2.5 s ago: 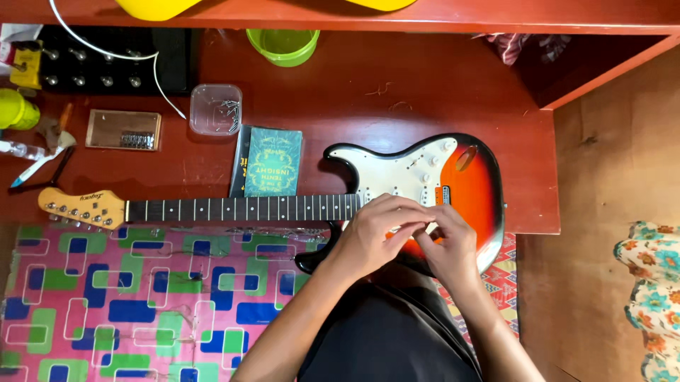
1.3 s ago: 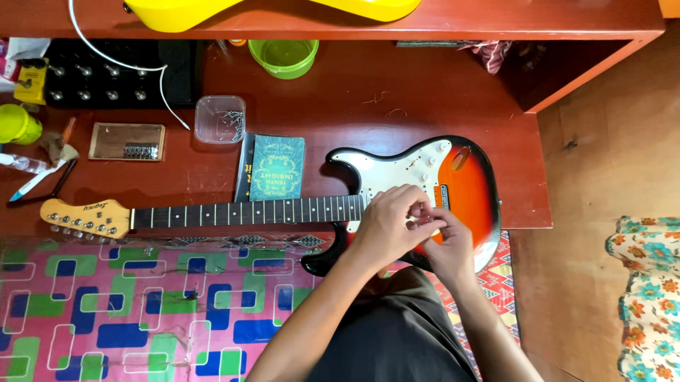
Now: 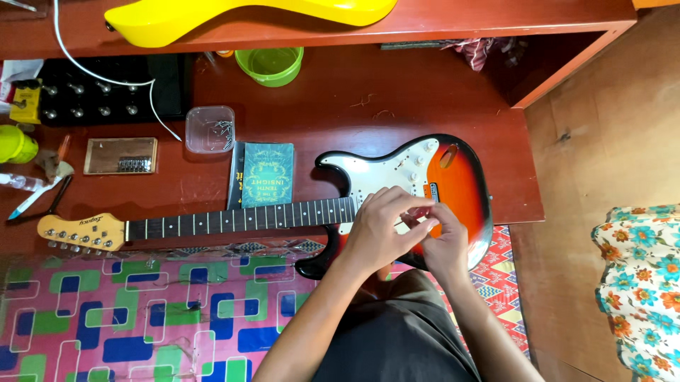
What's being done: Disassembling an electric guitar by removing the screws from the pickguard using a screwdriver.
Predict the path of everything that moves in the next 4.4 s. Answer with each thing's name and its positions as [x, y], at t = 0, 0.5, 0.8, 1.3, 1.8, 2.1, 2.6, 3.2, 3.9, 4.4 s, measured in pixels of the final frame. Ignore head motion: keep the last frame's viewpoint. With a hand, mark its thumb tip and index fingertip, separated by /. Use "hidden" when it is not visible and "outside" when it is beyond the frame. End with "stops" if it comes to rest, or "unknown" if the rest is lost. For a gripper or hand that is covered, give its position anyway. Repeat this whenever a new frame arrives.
red-handled screwdriver: [418, 214] [410, 211] [407, 214] [411, 212] [411, 214] [413, 212] [406, 210] [411, 202] [356, 193] [431, 170]
left hand: [428, 220]/[429, 207] [420, 215]/[418, 206] [425, 217]/[423, 203] [383, 214]/[389, 209] [386, 230]/[387, 230] [387, 230]/[386, 230] [389, 228]/[384, 229] [357, 204]/[355, 205] [213, 146]/[212, 147] [291, 144]/[292, 148]
right hand: [408, 222]/[413, 208] [403, 224]/[414, 200] [402, 223]/[408, 204] [413, 212]/[418, 192] [418, 210]/[418, 200] [417, 206]/[426, 185] [400, 206]/[401, 197] [427, 178]/[416, 187] [370, 180]/[360, 187] [435, 160]/[434, 160]

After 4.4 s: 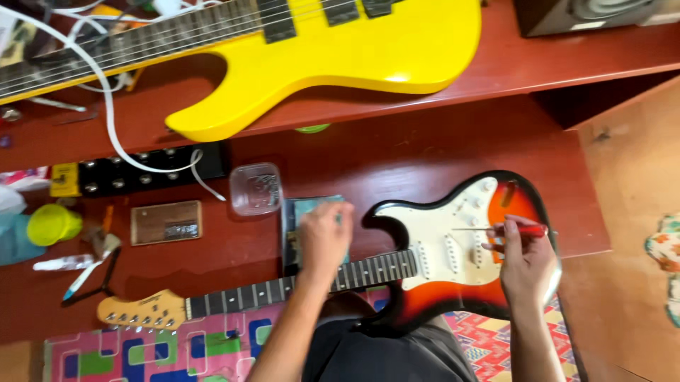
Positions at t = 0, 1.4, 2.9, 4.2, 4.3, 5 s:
red-handled screwdriver: [506, 229] [518, 182] [513, 170] stops
left hand: [349, 207]/[349, 209] [518, 184]/[529, 161] [540, 171]/[530, 157] [532, 175]/[536, 160] [524, 170]/[529, 160] [533, 173]/[529, 166]
right hand: [511, 221]/[507, 217] [498, 182]/[497, 181] [497, 183]/[496, 167] [500, 182]/[508, 163] stops

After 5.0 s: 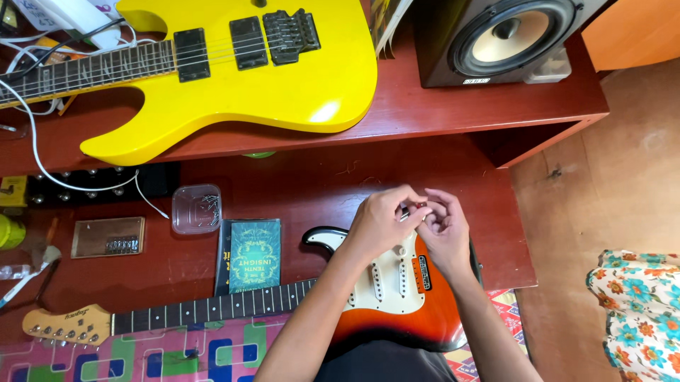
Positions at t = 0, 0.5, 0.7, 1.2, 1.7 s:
red-handled screwdriver: [418, 207] [418, 208] [416, 212] [424, 207] [412, 223]
left hand: [426, 210]/[425, 203] [392, 221]/[401, 215] [394, 227]/[397, 223] [401, 222]/[397, 224] [273, 229]/[272, 229]
right hand: [412, 216]/[422, 194] [417, 214]/[422, 195] [419, 213]/[419, 210] [424, 208]/[419, 197] [436, 210]/[431, 203]

